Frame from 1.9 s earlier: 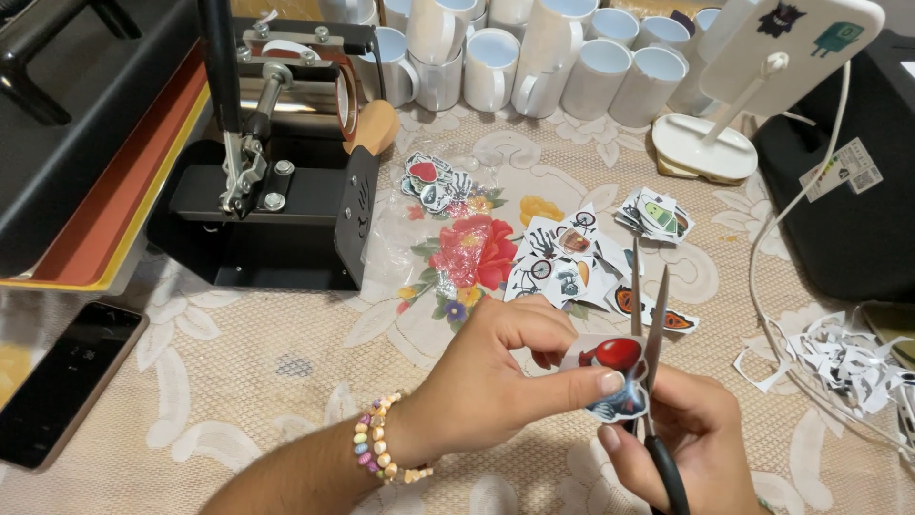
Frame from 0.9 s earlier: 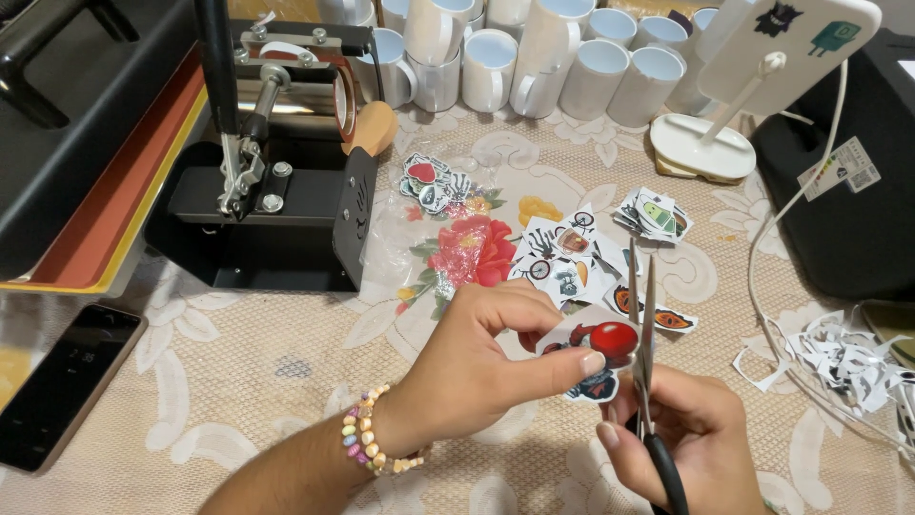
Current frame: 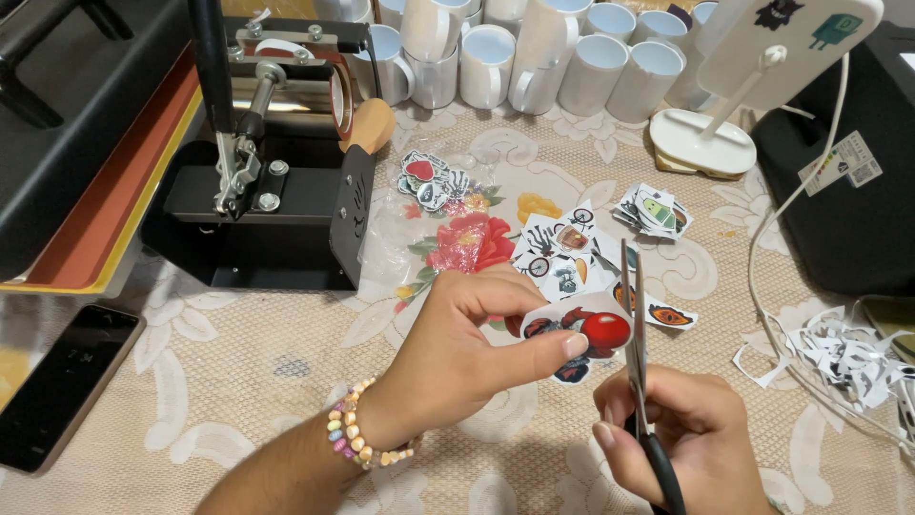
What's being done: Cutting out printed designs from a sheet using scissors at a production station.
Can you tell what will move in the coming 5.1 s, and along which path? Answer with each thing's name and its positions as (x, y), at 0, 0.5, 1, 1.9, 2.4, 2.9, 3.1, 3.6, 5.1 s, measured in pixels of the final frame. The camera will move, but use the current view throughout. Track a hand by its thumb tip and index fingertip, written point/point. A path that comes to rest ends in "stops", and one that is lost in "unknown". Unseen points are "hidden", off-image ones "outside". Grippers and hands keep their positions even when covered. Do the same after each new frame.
black-handled scissors: (639, 393) (635, 396) (620, 400) (611, 402) (613, 401) (618, 401) (620, 403) (623, 411) (615, 412)
left hand: (585, 344)/(566, 354) (575, 333)/(556, 352) (603, 369)/(582, 376) (601, 347)/(574, 402) (603, 349)/(575, 402) (612, 353)/(582, 407) (614, 356)/(581, 411) (608, 378)/(592, 403) (592, 373)/(564, 382)
right hand: (595, 425)/(622, 436) (592, 426)/(620, 437) (572, 422)/(591, 424) (564, 426)/(583, 421) (567, 425)/(586, 421) (572, 423)/(591, 422) (574, 426)/(593, 427) (576, 435)/(588, 417) (575, 438)/(601, 440)

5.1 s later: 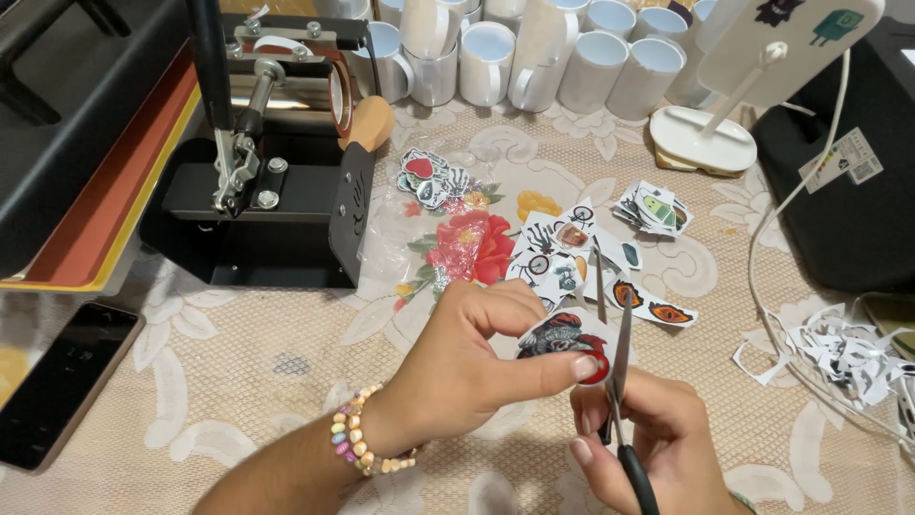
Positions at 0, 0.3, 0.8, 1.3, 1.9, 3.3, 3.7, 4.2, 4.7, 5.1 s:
black-handled scissors: (615, 409) (612, 408) (611, 413) (611, 415) (614, 416) (625, 408) stops
clown sticker with red balloon: (568, 343) (565, 344) (560, 346) (560, 352) (565, 358) (578, 362) (582, 361) (602, 371) (590, 363) (575, 351)
left hand: (592, 370)/(564, 378) (590, 367)/(563, 379) (587, 372)/(516, 379) (580, 381)/(522, 384) (583, 386)/(558, 383) (584, 359)/(571, 363) (589, 358)/(576, 365) (597, 375)/(580, 380) (582, 368)/(568, 361) (576, 351)/(568, 351)
right hand: (575, 435)/(601, 437) (570, 436)/(588, 431) (572, 439)/(603, 441) (570, 444)/(604, 446) (578, 443)/(588, 399) (585, 434)/(582, 392) (586, 434)/(586, 383) (593, 432)/(597, 401) (593, 434)/(599, 389) (581, 433)/(606, 438)

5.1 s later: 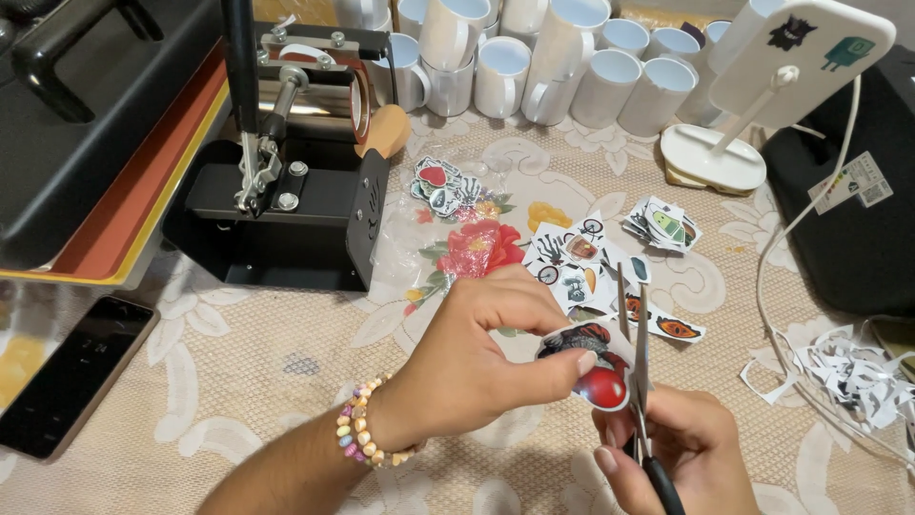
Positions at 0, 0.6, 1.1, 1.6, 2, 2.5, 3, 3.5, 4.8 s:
clown sticker with red balloon: (592, 360) (593, 346) (601, 354) (593, 352) (597, 358) (592, 359) (593, 366) (597, 369) (601, 377)
left hand: (592, 360)/(584, 361) (596, 340)/(588, 346) (609, 358)/(582, 381) (603, 357)/(582, 372) (607, 363)/(585, 378) (602, 364)/(584, 373) (604, 378)/(569, 389) (606, 375)/(587, 384) (605, 354)/(594, 357)
right hand: (593, 443)/(617, 450) (590, 445)/(622, 452) (596, 445)/(598, 422) (590, 443)/(606, 440) (595, 443)/(595, 402) (595, 442)/(605, 434) (598, 446)/(598, 428) (597, 447)/(592, 402) (598, 436)/(585, 410)

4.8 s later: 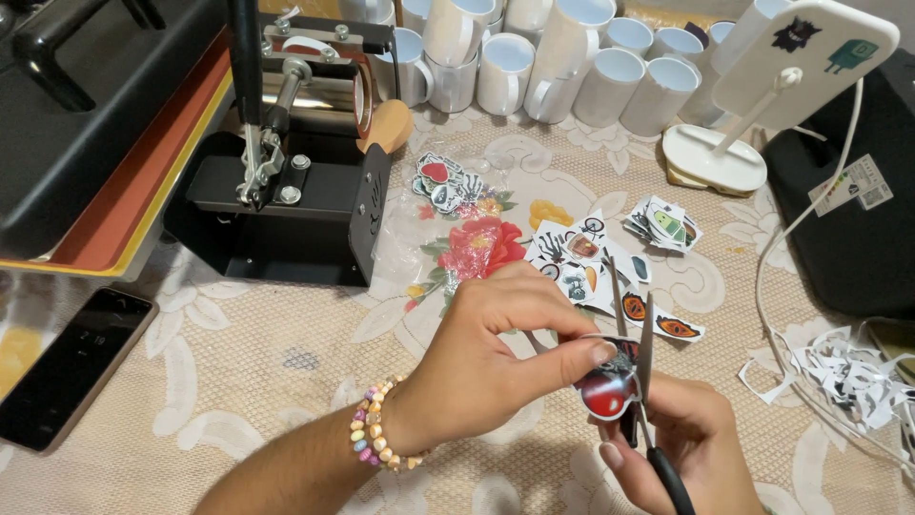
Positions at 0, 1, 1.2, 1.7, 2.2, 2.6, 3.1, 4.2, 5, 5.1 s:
clown sticker with red balloon: (608, 375) (631, 384) (634, 385) (634, 384) (618, 380) (605, 374) (594, 368) (605, 374) (599, 360) (597, 359)
left hand: (613, 352)/(601, 355) (615, 365)/(602, 369) (617, 371)/(601, 370) (611, 367)/(600, 367) (603, 356)/(595, 353) (597, 348)/(589, 343) (591, 339)/(581, 338) (620, 364)/(595, 381) (613, 352)/(603, 353) (610, 349)/(601, 352)
right hand: (602, 434)/(589, 408) (608, 436)/(602, 409) (608, 431)/(603, 409) (611, 430)/(604, 408) (611, 436)/(611, 405) (606, 431)/(621, 445) (605, 433)/(607, 431) (611, 429)/(607, 419) (612, 427)/(619, 425) (612, 429)/(619, 426)

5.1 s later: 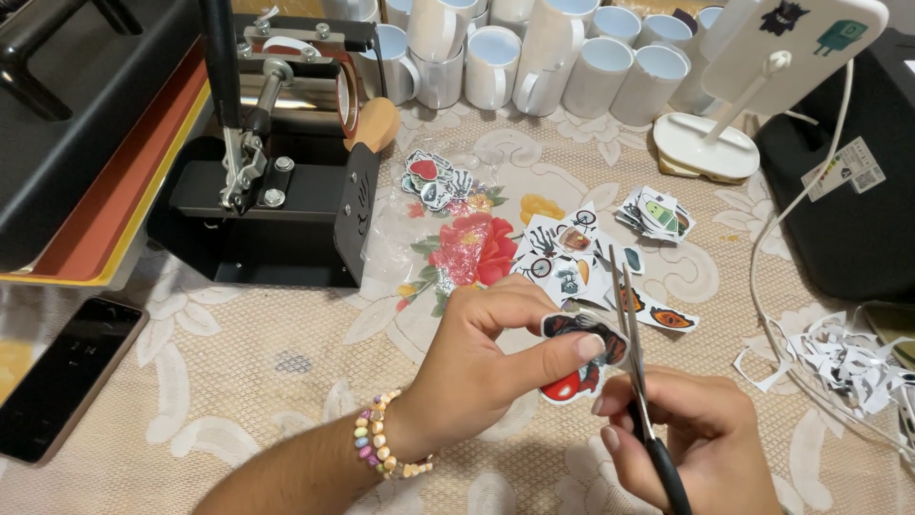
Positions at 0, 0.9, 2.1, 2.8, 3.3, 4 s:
black-handled scissors: (640, 401) (636, 406) (580, 489) (526, 450) stops
clown sticker with red balloon: (582, 356) (571, 340) (464, 315) (446, 336) (460, 346) (463, 340)
white paper offcut: hidden hidden (524, 383) (524, 383) (567, 364) hidden
left hand: (594, 345)/(586, 349) (585, 333)/(578, 343) (470, 322)/(479, 323) (458, 344)/(462, 332) (464, 352)/(473, 338) (457, 345)/(468, 336)
right hand: (602, 424)/(610, 421) (602, 427)/(602, 421) outside/(588, 495) (558, 455)/(590, 441) (606, 388)/(594, 381) (913, 345)/outside

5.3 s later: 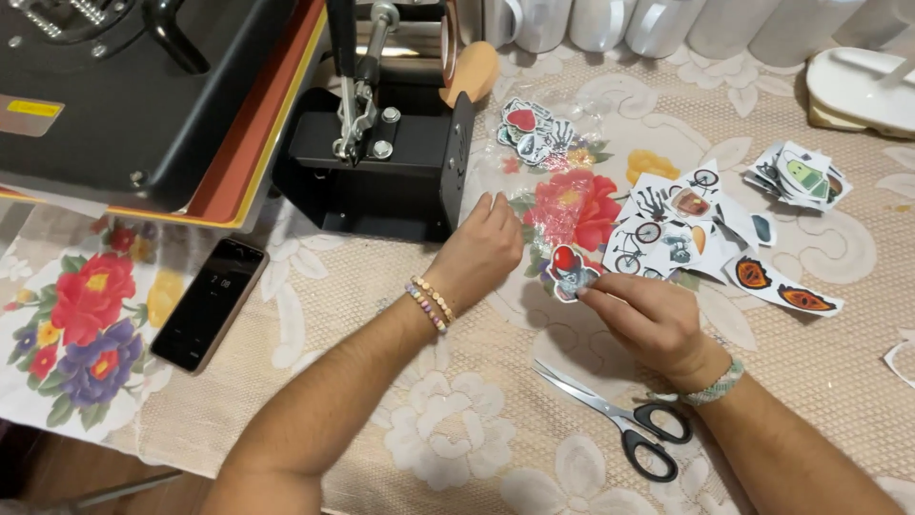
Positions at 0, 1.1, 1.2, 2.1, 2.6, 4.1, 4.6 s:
clown sticker with red balloon: (569, 272) (601, 242) (601, 242) (582, 262) (580, 259) (552, 127) (555, 123)
clear plastic bag of stickers: (538, 179) (556, 181) (555, 179) (549, 181) (547, 181) (543, 176) (545, 167)
left hand: (511, 241)/(513, 224) (558, 240)/(563, 244) (560, 248)/(565, 243) (521, 248)/(540, 252) (535, 248)/(557, 231) (529, 239)/(572, 215) (530, 234)/(567, 212)
right hand: (592, 299)/(585, 293) (603, 267)/(603, 261) (602, 267)/(602, 260) (598, 281)/(591, 279) (593, 280)/(590, 273) (550, 195)/(542, 173) (535, 214)/(533, 179)

